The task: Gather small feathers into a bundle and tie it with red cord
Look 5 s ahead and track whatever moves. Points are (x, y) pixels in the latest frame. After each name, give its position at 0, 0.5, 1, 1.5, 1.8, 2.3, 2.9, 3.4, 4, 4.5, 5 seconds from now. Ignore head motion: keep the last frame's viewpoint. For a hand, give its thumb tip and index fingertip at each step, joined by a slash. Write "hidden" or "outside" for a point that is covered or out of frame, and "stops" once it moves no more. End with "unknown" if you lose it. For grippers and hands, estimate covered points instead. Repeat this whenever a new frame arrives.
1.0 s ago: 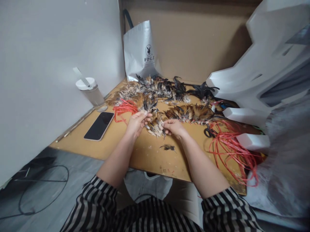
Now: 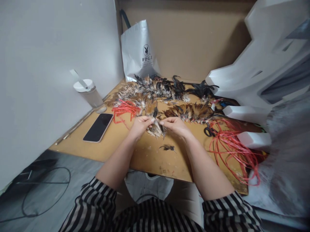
left hand: (155, 120)/(156, 120) (157, 121)/(158, 122) (158, 123)/(159, 124) (160, 123)/(159, 125) (160, 125)/(160, 127) (160, 125)/(161, 128) (153, 117)/(153, 117) (152, 117)/(153, 117) (153, 118)/(154, 118) (155, 121)/(156, 120) (158, 123)/(159, 123)
right hand: (160, 123)/(159, 125) (163, 118)/(164, 120) (160, 118)/(162, 120) (158, 120)/(161, 122) (159, 120)/(162, 122) (158, 121)/(161, 123) (163, 121)/(163, 122) (159, 128)/(161, 130) (162, 122)/(162, 123) (161, 122)/(163, 120) (161, 118)/(162, 121)

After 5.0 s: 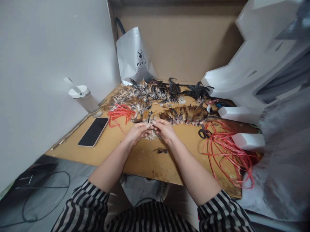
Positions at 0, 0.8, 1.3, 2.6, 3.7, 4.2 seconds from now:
right hand: (153, 122)/(154, 124) (154, 126)/(156, 129) (154, 132)/(154, 133) (151, 125)/(152, 126) (150, 124)/(153, 125) (152, 124)/(155, 127)

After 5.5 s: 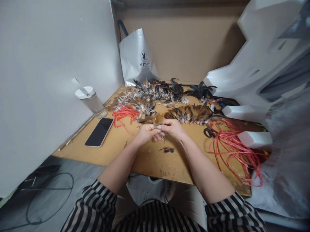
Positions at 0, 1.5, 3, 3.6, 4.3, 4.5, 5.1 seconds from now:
bundle of small brown feathers: (156, 121) (151, 118) (150, 115) (154, 120) (149, 112) (146, 111) (143, 111)
left hand: (162, 130)/(163, 133) (156, 125)/(158, 124) (152, 122)/(153, 121) (157, 127)/(159, 128) (152, 121)/(152, 123) (150, 119)/(150, 119) (147, 118)/(148, 118)
right hand: (158, 127)/(160, 130) (155, 127)/(155, 125) (159, 123)/(161, 125) (158, 125)/(161, 126) (158, 125)/(159, 127) (158, 131)/(158, 132) (160, 130)/(159, 131)

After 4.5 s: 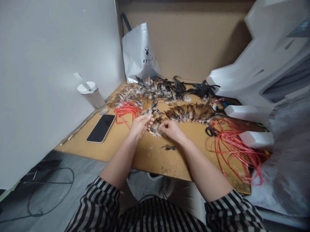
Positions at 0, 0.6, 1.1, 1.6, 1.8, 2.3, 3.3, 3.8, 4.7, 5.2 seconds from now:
bundle of small brown feathers: (149, 108) (146, 108) (149, 110) (152, 111) (153, 114) (157, 115) stops
left hand: (153, 116)/(152, 116) (150, 115)/(150, 115) (153, 117)/(153, 117) (155, 119)/(156, 120) (157, 121)/(157, 121) (160, 123)/(159, 124) (157, 122)/(156, 122) (159, 122)/(159, 124) (159, 123)/(157, 125) (159, 124)/(158, 126)
right hand: (160, 128)/(160, 130) (162, 128)/(161, 128) (164, 125)/(165, 128) (163, 122)/(165, 123) (164, 119)/(166, 122) (161, 119)/(162, 121) (159, 119)/(160, 121) (160, 119)/(161, 121) (160, 121)/(160, 120) (158, 124)/(160, 123)

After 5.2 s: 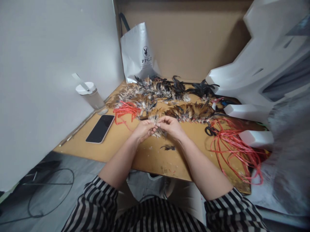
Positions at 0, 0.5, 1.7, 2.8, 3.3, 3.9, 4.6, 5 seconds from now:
bundle of small brown feathers: (155, 116) (155, 115) (158, 117) (161, 118) (158, 117) (151, 110) (136, 105) (137, 105)
left hand: (158, 124)/(157, 126) (158, 124)/(159, 125) (163, 128)/(164, 131) (163, 129)/(164, 132) (161, 125)/(161, 128) (152, 118)/(152, 119) (140, 111)/(141, 112) (142, 112)/(143, 112)
right hand: (157, 124)/(159, 123) (159, 121)/(161, 123) (161, 124)/(162, 126) (159, 125)/(164, 126) (160, 122)/(162, 122) (158, 120)/(159, 120) (149, 130)/(150, 130) (154, 123)/(155, 125)

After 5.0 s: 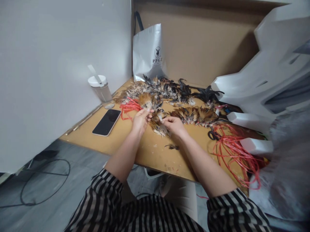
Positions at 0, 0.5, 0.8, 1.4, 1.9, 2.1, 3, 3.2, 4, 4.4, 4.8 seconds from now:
bundle of small brown feathers: (147, 102) (163, 114) (163, 114) (166, 114) (167, 113) (168, 113) (164, 113) stops
left hand: (151, 110)/(152, 110) (164, 120)/(164, 120) (164, 121)/(164, 121) (166, 121)/(165, 122) (168, 123)/(166, 124) (168, 123)/(166, 125) (165, 120)/(163, 122) stops
right hand: (161, 121)/(162, 123) (166, 119)/(165, 121) (164, 122)/(165, 123) (167, 120)/(170, 122) (168, 120)/(170, 122) (168, 119)/(170, 122) (173, 136)/(174, 138) (176, 129)/(178, 130) (173, 119)/(170, 120) (169, 122)/(168, 120) (171, 123)/(169, 123)

